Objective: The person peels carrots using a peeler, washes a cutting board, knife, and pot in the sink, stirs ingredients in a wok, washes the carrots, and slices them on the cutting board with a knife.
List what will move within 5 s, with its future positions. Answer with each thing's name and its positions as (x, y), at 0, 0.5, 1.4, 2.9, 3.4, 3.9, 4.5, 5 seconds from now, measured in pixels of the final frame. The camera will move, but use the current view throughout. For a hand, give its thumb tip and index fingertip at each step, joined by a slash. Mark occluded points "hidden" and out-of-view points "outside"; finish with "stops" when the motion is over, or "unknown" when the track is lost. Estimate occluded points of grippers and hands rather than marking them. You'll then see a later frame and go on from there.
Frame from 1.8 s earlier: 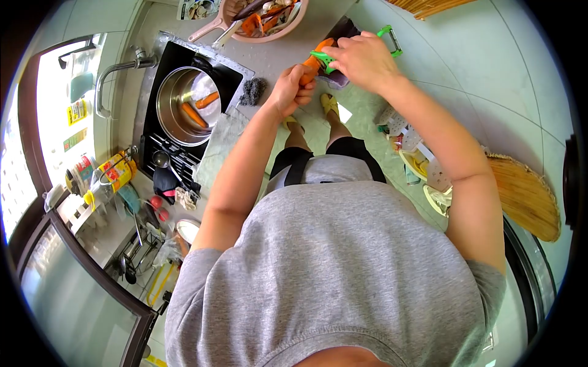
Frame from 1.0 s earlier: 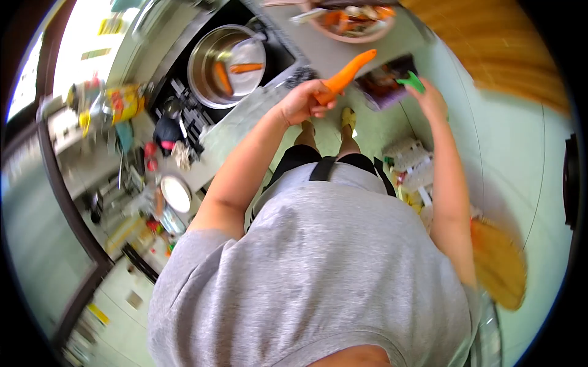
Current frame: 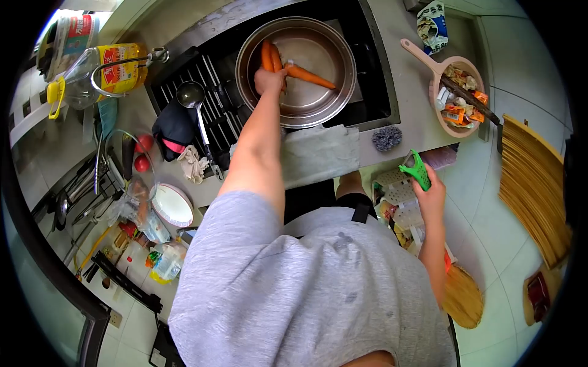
green vegetable peeler: (417, 171) (418, 168) (409, 143) hidden hidden hidden hidden hidden
long curved peeled carrot: (267, 59) (310, 92) (265, 54) (199, 261) (204, 263) (204, 272) (208, 267) (208, 267)
tapered peeled carrot: (310, 77) (311, 77) (281, 59) (199, 262) (207, 264) (201, 270) (208, 263) (208, 263)
short peeled carrot: (277, 60) (311, 89) (262, 70) (200, 264) (204, 263) (204, 263) (203, 262) (200, 265)
steel cleaver with wooden handle: hidden hidden (202, 248) (202, 248) (201, 246) (199, 244) (185, 245) (198, 250)
left hand: (287, 74)/(276, 73) (297, 93)/(299, 81) (291, 80)/(275, 81) (212, 267)/(201, 269) (211, 271)/(204, 273) (206, 276)/(201, 277) (208, 263)/(201, 263) (206, 261)/(198, 262)
right hand: (416, 182)/(423, 165) (419, 180)/(426, 160) (406, 132)/(420, 115) (224, 272)/(219, 269) (224, 263)/(218, 257) (218, 258)/(202, 250) (198, 261)/(197, 255) (205, 260)/(200, 252)

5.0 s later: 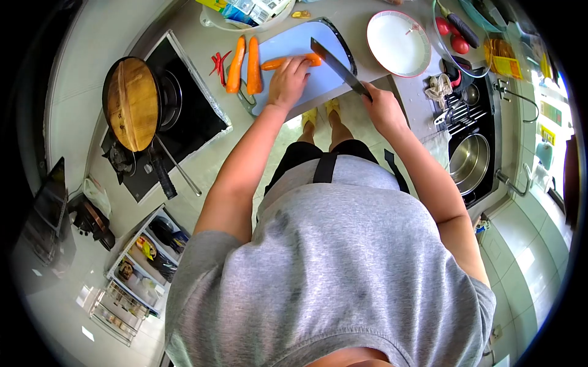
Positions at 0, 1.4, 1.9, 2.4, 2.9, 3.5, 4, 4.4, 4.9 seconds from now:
short peeled carrot: (291, 62) (301, 71) (299, 72) (298, 71) (295, 73) (292, 70) (293, 73) (292, 74) (297, 74)
steel cleaver with wooden handle: (337, 67) (329, 70) (317, 67) (316, 58) (313, 64) (306, 53) (309, 60) (309, 66) (306, 61)
left hand: (306, 76)/(308, 63) (315, 75)/(322, 66) (313, 78)/(317, 70) (310, 74)/(311, 65) (311, 75)/(310, 66) (304, 72)/(304, 59) (309, 75)/(306, 67) (308, 75)/(306, 67) (303, 80)/(299, 67)
right hand: (366, 98)/(364, 85) (371, 98)/(363, 86) (354, 84)/(343, 75) (358, 77)/(344, 67) (354, 87)/(342, 78) (349, 68)/(337, 62) (355, 77)/(343, 68) (352, 84)/(342, 75) (346, 76)/(335, 67)

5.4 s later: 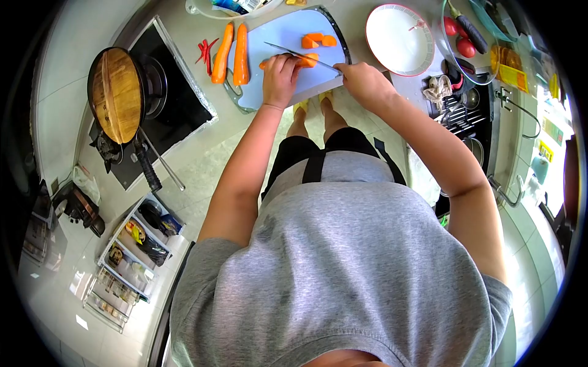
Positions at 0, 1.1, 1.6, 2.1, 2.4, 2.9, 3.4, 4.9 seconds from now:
steel cleaver with wooden handle: (303, 57) (299, 48) (292, 52) (289, 60) (287, 61) (287, 49) (287, 58) (284, 57)
left hand: (299, 69)/(298, 60) (296, 68)/(293, 57) (293, 67)/(292, 58) (288, 73)/(290, 64) (287, 73)/(288, 65) (288, 72)/(287, 61) (289, 70)/(286, 62) (282, 77)/(281, 65)
right hand: (351, 82)/(339, 69) (342, 71)/(334, 62) (330, 74)/(326, 71) (334, 83)/(329, 76) (330, 86)/(327, 79) (329, 71)/(325, 66) (327, 83)/(324, 77) (320, 78)/(316, 75)

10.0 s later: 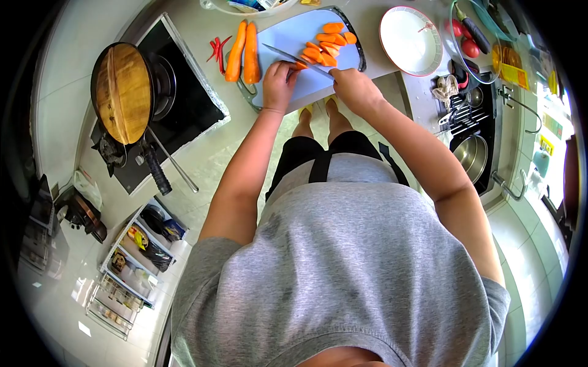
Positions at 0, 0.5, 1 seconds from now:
right hand: (339, 85)/(337, 81) (336, 89)/(331, 85) (326, 86)/(323, 81)

